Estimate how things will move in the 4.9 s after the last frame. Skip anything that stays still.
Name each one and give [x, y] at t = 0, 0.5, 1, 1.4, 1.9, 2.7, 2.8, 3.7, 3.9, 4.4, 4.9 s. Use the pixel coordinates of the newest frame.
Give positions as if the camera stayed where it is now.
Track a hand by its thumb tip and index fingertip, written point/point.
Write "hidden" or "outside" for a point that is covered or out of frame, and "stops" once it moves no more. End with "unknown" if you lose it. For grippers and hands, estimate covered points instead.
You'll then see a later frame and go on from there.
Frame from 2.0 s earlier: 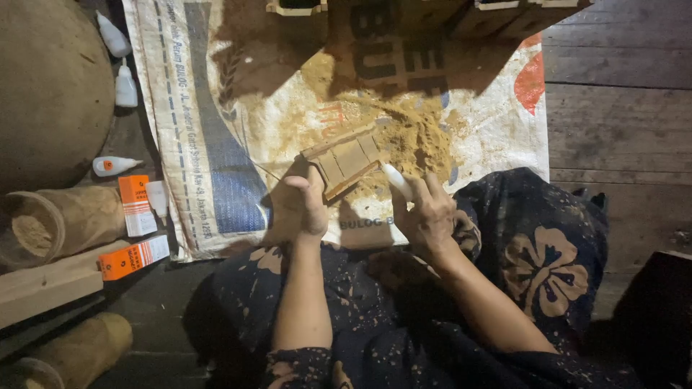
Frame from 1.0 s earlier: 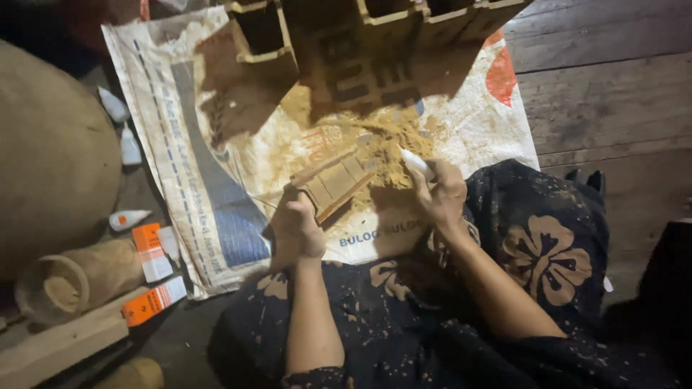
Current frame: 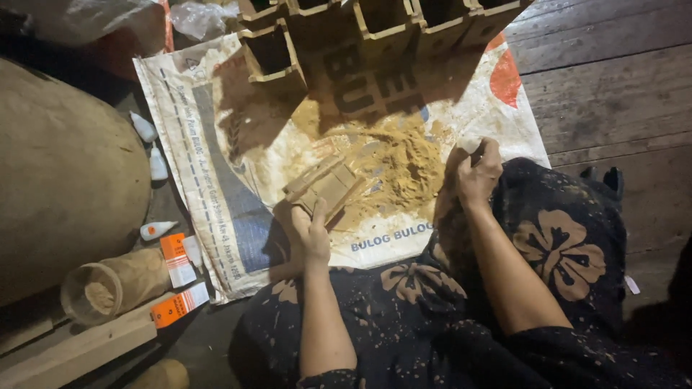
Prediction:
grooved wooden box: [325, 189] [336, 192] [350, 198] [358, 208] [355, 209] [290, 189] [291, 194] [317, 193] [325, 194] [341, 193] [339, 199]
left hand: [319, 196]/[314, 199] [305, 200]/[319, 186] [294, 209]/[315, 224] [297, 209]/[320, 223] [346, 215]/[348, 223] [269, 206]/[268, 198] [265, 215]/[266, 205] [284, 200]/[302, 196] [289, 198]/[302, 202] [308, 186]/[318, 194] [305, 197]/[314, 216]
right hand: [470, 150]/[478, 144] [394, 196]/[388, 178] [380, 204]/[388, 198] [395, 181]/[394, 199] [378, 200]/[379, 203] [318, 164]/[310, 135] [307, 160]/[309, 132] [395, 148]/[390, 139] [397, 148]/[400, 151] [370, 198]/[368, 190] [372, 200]/[373, 192]

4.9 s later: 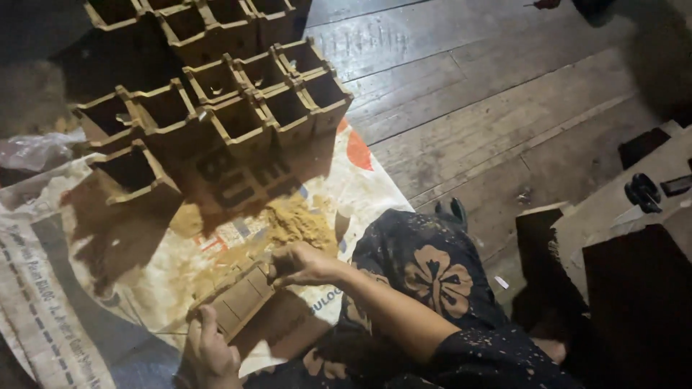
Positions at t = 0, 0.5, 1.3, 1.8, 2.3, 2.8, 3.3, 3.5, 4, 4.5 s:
grooved wooden box: [240, 297] [248, 295] [248, 293] [255, 286] [241, 292] [250, 288] [246, 292] [246, 291] [256, 287] [245, 290]
left hand: [201, 308]/[217, 324] [224, 288]/[231, 292] [217, 304]/[235, 291] [232, 297]/[237, 291] [218, 294]/[231, 290] [227, 294]/[240, 291] [211, 301]/[230, 293] [224, 296]/[235, 292] [232, 293]/[246, 288] [213, 299]/[227, 286]
right hand: [274, 287]/[272, 279] [275, 296]/[277, 278] [274, 290]/[279, 273] [298, 245]/[292, 242] [283, 282]/[285, 278] [276, 282]/[279, 258] [271, 281]/[270, 259] [268, 291]/[266, 265] [278, 254]/[277, 242] [295, 258]/[291, 254]

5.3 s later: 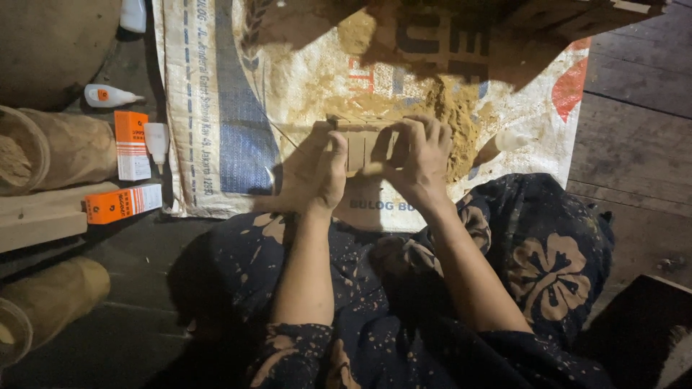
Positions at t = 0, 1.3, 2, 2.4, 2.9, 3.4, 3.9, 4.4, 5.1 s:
left hand: [348, 135]/[357, 130] [343, 135]/[360, 144] [335, 137]/[350, 148] [322, 134]/[333, 150] [322, 127]/[320, 141] [296, 125]/[306, 126] [304, 132]/[321, 114] [321, 136]/[325, 116] [313, 135]/[335, 122]
right hand: [377, 163]/[394, 129] [435, 141]/[440, 147] [348, 188]/[348, 167] [356, 186]/[346, 174] [356, 190]/[345, 174] [376, 183]/[366, 177] [405, 162]/[425, 142] [389, 176]/[392, 155] [376, 188]/[375, 168]

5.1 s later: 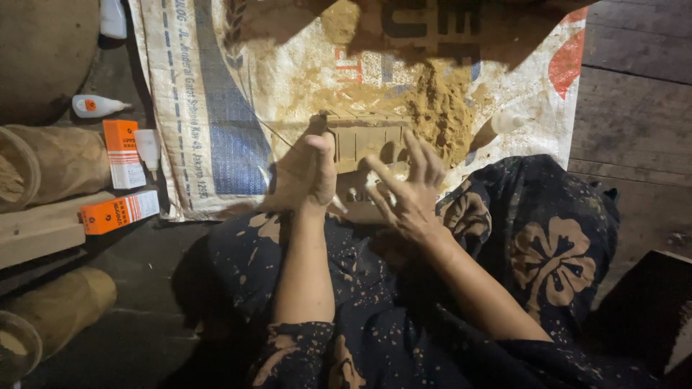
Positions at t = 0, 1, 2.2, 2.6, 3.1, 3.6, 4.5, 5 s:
grooved wooden box: [367, 143] [367, 147] [365, 145] [363, 143] [363, 141] [357, 142] [372, 150] [374, 157]
left hand: [303, 133]/[323, 118] [308, 141]/[323, 122] [295, 138]/[320, 110] [292, 142]/[310, 117] [293, 148]/[302, 128] [292, 152]/[294, 137] [322, 154]/[331, 149] [309, 169]/[341, 141]
right hand: [367, 183]/[364, 163] [401, 159]/[414, 154] [415, 149]/[416, 147] [431, 147]/[432, 151] [350, 167]/[364, 160] [353, 170]/[367, 136] [428, 165]/[433, 168] [421, 190]/[450, 163]

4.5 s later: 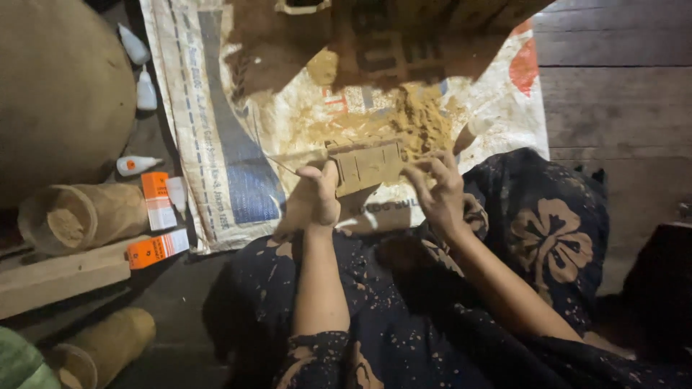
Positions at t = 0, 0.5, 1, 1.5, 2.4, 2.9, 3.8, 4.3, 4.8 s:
grooved wooden box: [367, 166] [370, 173] [367, 188] [362, 189] [364, 202] [353, 194] [370, 189] stops
left hand: [321, 176]/[330, 171] [313, 191]/[338, 164] [326, 194]/[349, 191] [313, 191]/[333, 203] [324, 211]/[351, 193] [298, 209]/[332, 184] [401, 227]/[369, 169] [440, 227]/[415, 175] [453, 256]/[462, 234]
right hand: [409, 166]/[415, 168] [406, 187]/[427, 160] [368, 206]/[379, 165] [483, 178]/[462, 201] [460, 185]/[460, 160] [465, 159]/[444, 185] [436, 220]/[418, 173] [469, 223]/[429, 177] [463, 207]/[454, 169]

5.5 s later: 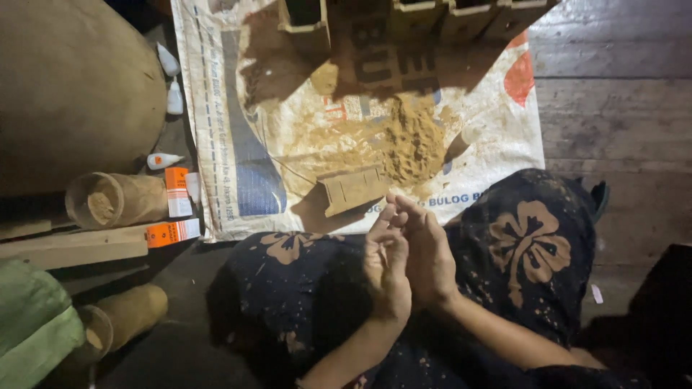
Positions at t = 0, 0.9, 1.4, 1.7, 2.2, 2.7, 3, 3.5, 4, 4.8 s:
grooved wooden box: [353, 189] [353, 189] [353, 189] [353, 189] [353, 189] [360, 174] [359, 149] [355, 150] [358, 159] [363, 164]

